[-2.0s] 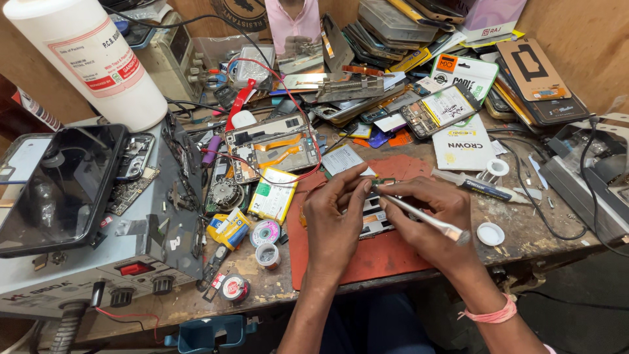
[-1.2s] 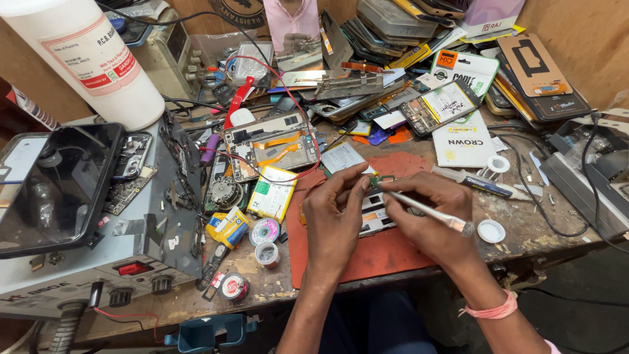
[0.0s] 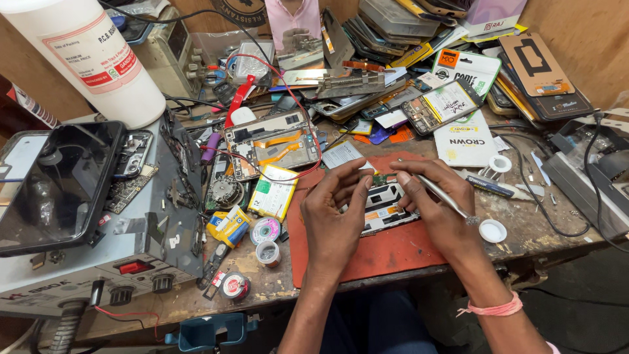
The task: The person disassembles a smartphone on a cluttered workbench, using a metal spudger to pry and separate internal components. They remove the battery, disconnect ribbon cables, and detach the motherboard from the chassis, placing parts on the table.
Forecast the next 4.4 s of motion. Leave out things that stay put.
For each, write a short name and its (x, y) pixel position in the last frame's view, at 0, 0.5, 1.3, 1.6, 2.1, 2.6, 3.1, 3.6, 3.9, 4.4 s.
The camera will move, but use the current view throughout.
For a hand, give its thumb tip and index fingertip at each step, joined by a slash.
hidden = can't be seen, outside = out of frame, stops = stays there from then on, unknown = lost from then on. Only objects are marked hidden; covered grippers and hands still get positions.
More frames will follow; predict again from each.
slim silver metal tool: (439, 193) (447, 191) (453, 189) (453, 189) (454, 189) (441, 191) (443, 193) (450, 184) (428, 191) (431, 188)
small green circuit board: (381, 180) (385, 184) (383, 176) (382, 178) (334, 155) (380, 183) (382, 184) (338, 159) (370, 178) (352, 163)
left hand: (368, 181)/(363, 159) (373, 184)/(370, 165) (376, 185)/(372, 170) (371, 187)/(367, 169) (327, 175)/(321, 165) (368, 186)/(366, 172) (366, 177)/(365, 167) (330, 170)/(333, 159) (364, 186)/(365, 168) (345, 175)/(341, 161)
right hand: (402, 176)/(394, 165) (404, 175)/(404, 167) (408, 171)/(408, 163) (409, 170)/(409, 163) (409, 171)/(410, 164) (396, 181)/(395, 166) (398, 182)/(396, 168) (420, 171)/(413, 145) (398, 186)/(386, 168) (395, 180)/(391, 166)

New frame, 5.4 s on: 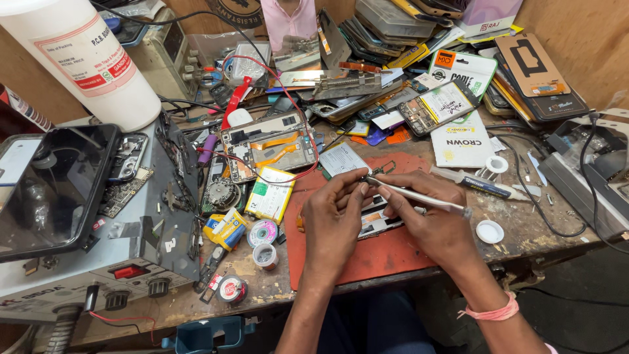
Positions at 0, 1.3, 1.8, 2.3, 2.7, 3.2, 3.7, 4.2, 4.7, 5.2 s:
slim silver metal tool: (421, 198) (428, 193) (429, 191) (436, 185) (435, 186) (433, 187) (440, 184) (429, 190) (433, 190) (425, 193)
small green circuit board: (376, 174) (379, 175) (379, 175) (379, 175) (377, 174) (378, 176) (374, 176) (375, 179) (364, 163) (362, 170)
right hand: (385, 192)/(380, 175) (391, 185)/(386, 176) (392, 186)/(386, 178) (398, 178)/(394, 170) (397, 180)/(392, 170) (395, 184)/(389, 181) (403, 178)/(398, 170) (392, 186)/(387, 173) (394, 185)/(389, 173) (389, 190)/(383, 177)

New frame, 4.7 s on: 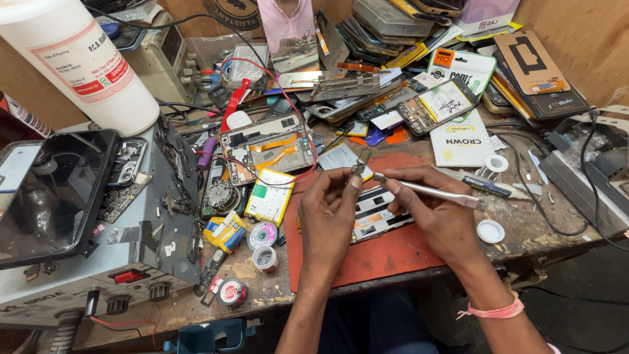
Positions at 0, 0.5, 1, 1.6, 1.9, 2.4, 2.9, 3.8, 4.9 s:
small green circuit board: (361, 164) (359, 171) (363, 174) (363, 175) (361, 176) (365, 178) (372, 177) stops
left hand: (356, 180)/(356, 174) (356, 181)/(358, 176) (361, 185)/(362, 179) (360, 184)/(361, 180) (359, 184)/(361, 181) (362, 185)/(363, 180) (367, 188)/(367, 180) (368, 190)/(369, 180) (372, 190)/(367, 182)
right hand: (391, 186)/(386, 174) (386, 191)/(380, 178) (386, 191)/(381, 181) (384, 196)/(377, 191) (389, 191)/(383, 184) (392, 185)/(387, 175) (390, 184)/(385, 170) (389, 184)/(385, 172) (389, 188)/(384, 176)

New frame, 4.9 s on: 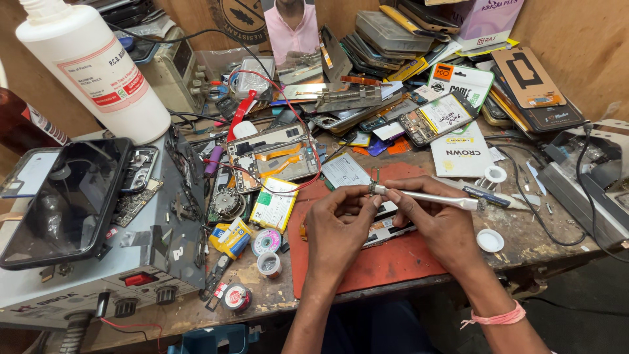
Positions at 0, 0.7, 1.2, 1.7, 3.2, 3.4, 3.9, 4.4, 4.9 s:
slim silver metal tool: (430, 198) (430, 193) (434, 190) (435, 192) (424, 200) (429, 194) (427, 202) (419, 205) (425, 198)
small green circuit board: (374, 186) (373, 193) (377, 197) (376, 199) (374, 202) (375, 197) (373, 194) stops
left hand: (377, 198)/(372, 190) (370, 203)/(368, 192) (369, 203)/(369, 196) (369, 203)/(368, 196) (369, 205)/(370, 195) (368, 200)/(369, 187) (370, 203)/(372, 182) (365, 198)/(372, 177) (360, 196)/(370, 176)
right hand: (393, 197)/(388, 185) (391, 193)/(390, 189) (393, 192)/(390, 187) (393, 194)/(388, 187) (383, 204)/(376, 202) (394, 193)/(384, 188) (385, 199)/(381, 184) (383, 198)/(378, 182) (388, 196)/(386, 180)

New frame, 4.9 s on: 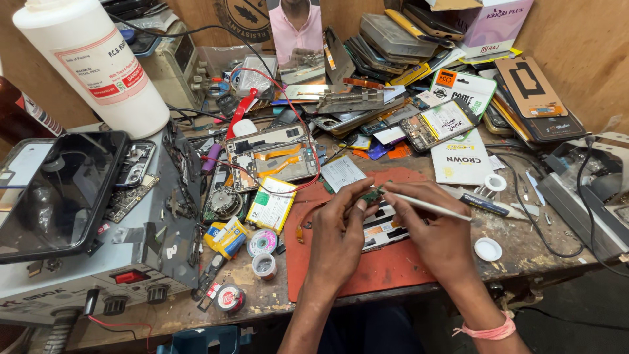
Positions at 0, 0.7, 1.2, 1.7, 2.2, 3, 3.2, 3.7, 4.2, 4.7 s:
slim silver metal tool: (428, 206) (425, 214) (419, 214) (428, 210) (418, 214) (423, 214) (426, 214) stops
right hand: (390, 202)/(388, 185) (385, 210)/(383, 194) (381, 212)/(382, 196) (388, 207)/(387, 194) (381, 212)/(378, 196) (382, 210)/(381, 195) (384, 211)/(384, 196) (385, 209)/(385, 195) (390, 202)/(390, 188) (385, 210)/(386, 197)

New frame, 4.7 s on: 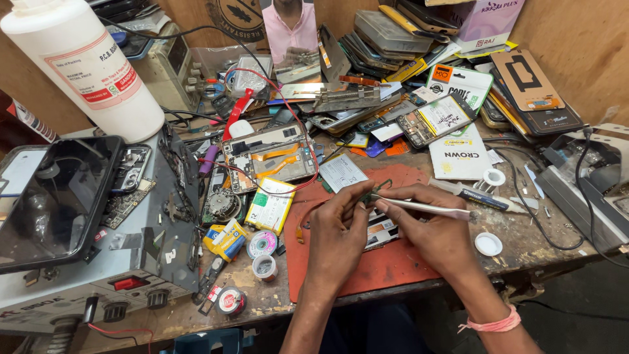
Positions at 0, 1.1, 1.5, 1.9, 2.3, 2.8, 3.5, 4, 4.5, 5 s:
slim silver metal tool: (426, 207) (440, 200) (428, 206) (428, 207) (425, 210) (423, 212) (427, 206) (427, 205) (426, 208) (431, 204)
left hand: (365, 204)/(371, 182) (357, 199)/(361, 178) (365, 203)/(368, 181) (368, 202)/(369, 184) (367, 202)/(369, 182) (367, 204)/(369, 183) (368, 206)/(374, 179) (369, 208)/(371, 171) (368, 208)/(366, 169) (369, 207)/(368, 167)
right hand: (383, 208)/(383, 195) (396, 193)/(397, 183) (384, 204)/(384, 189) (386, 202)/(384, 188) (384, 209)/(384, 197) (382, 210)/(380, 200) (386, 203)/(383, 194) (384, 204)/(383, 194) (383, 206)/(380, 194) (388, 199)/(386, 186)

